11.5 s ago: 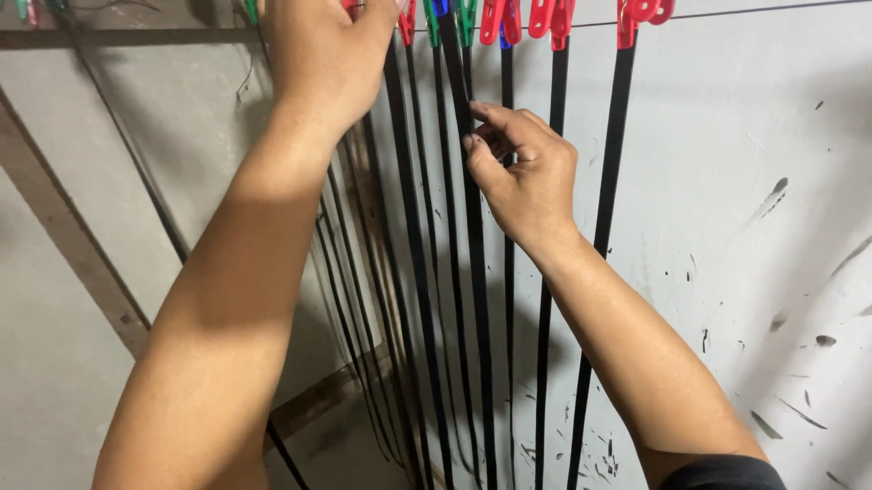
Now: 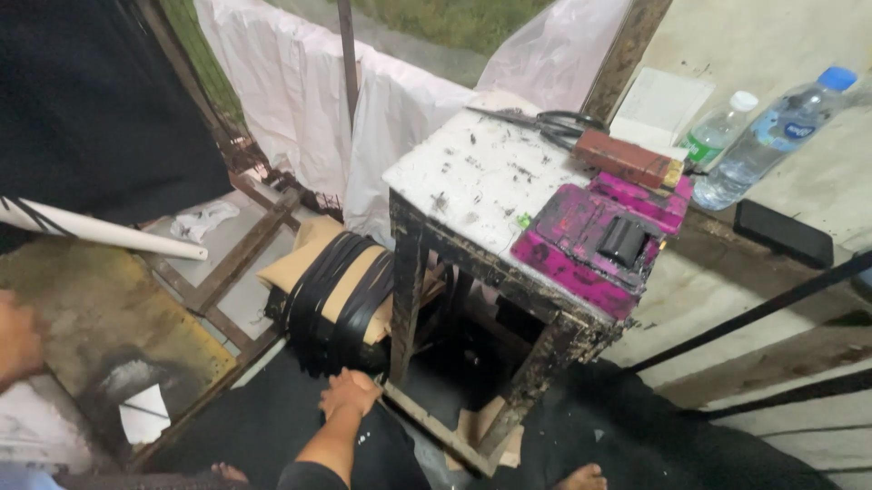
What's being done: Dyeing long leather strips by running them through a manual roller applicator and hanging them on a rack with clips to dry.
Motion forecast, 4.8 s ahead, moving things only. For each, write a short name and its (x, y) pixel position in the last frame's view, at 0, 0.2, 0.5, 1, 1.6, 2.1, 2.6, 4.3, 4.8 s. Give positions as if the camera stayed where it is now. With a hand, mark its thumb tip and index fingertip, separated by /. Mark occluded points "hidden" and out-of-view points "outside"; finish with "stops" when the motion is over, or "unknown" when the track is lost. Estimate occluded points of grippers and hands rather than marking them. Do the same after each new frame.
long black leather strip: hidden hidden hidden hidden hidden (393, 407) (428, 397) outside outside
left hand: (381, 388)/(340, 371) (377, 387)/(344, 369) (359, 378)/(344, 378) (362, 338)/(361, 331) (361, 327)/(355, 322) (385, 365)/(389, 362) (390, 336)/(397, 337) (291, 249)/(296, 259) unknown

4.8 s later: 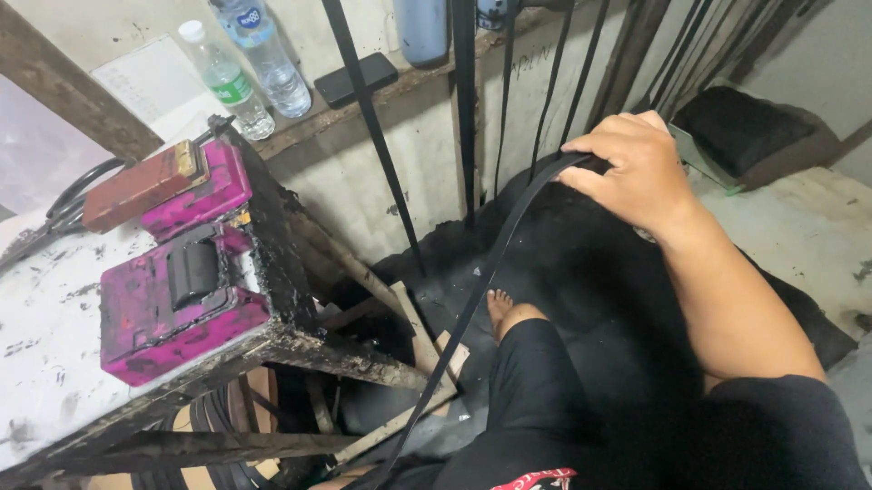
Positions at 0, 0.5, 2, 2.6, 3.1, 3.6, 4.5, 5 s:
long black leather strip: (482, 283) (480, 289) (403, 321) (364, 342) (91, 338) (27, 319) (118, 232) (143, 201)
right hand: (558, 166)/(568, 150) (515, 227)/(519, 148) (427, 280)/(418, 259) (430, 260)/(424, 244) (338, 116)/(344, 80) (202, 215)/(205, 207) (231, 152)/(213, 134) (253, 112)/(244, 95)

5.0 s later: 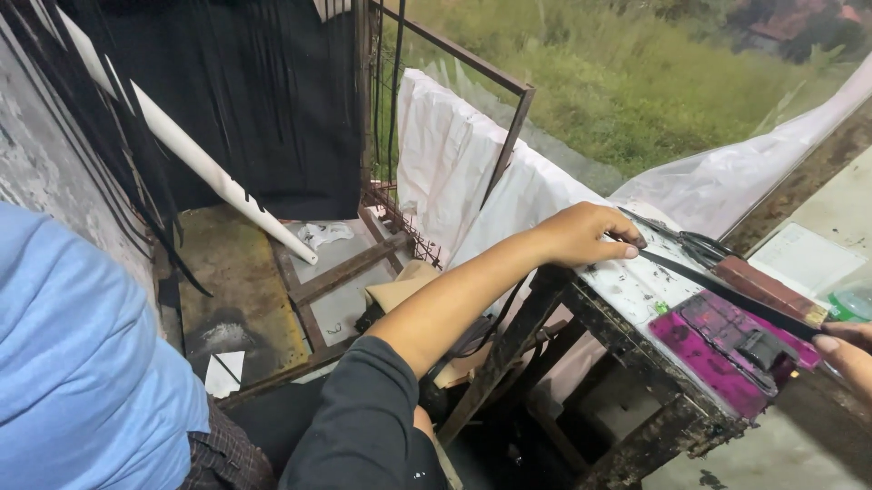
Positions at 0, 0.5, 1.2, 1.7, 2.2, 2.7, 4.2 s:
long black leather strip: (702, 280) (714, 283) (683, 288) (670, 274) (664, 276) (683, 297) (789, 378)
left hand: (633, 253)/(640, 245) (655, 261)/(667, 245) (655, 271)/(656, 265) (635, 248)/(638, 246) (628, 246)/(629, 244) (650, 269)/(654, 267) (725, 332)/(717, 330)
right hand: (820, 340)/(826, 327) (811, 329)/(816, 316) (794, 364)/(782, 344) (761, 345)/(750, 330) (749, 344)/(741, 330) (781, 371)/(777, 359) outside

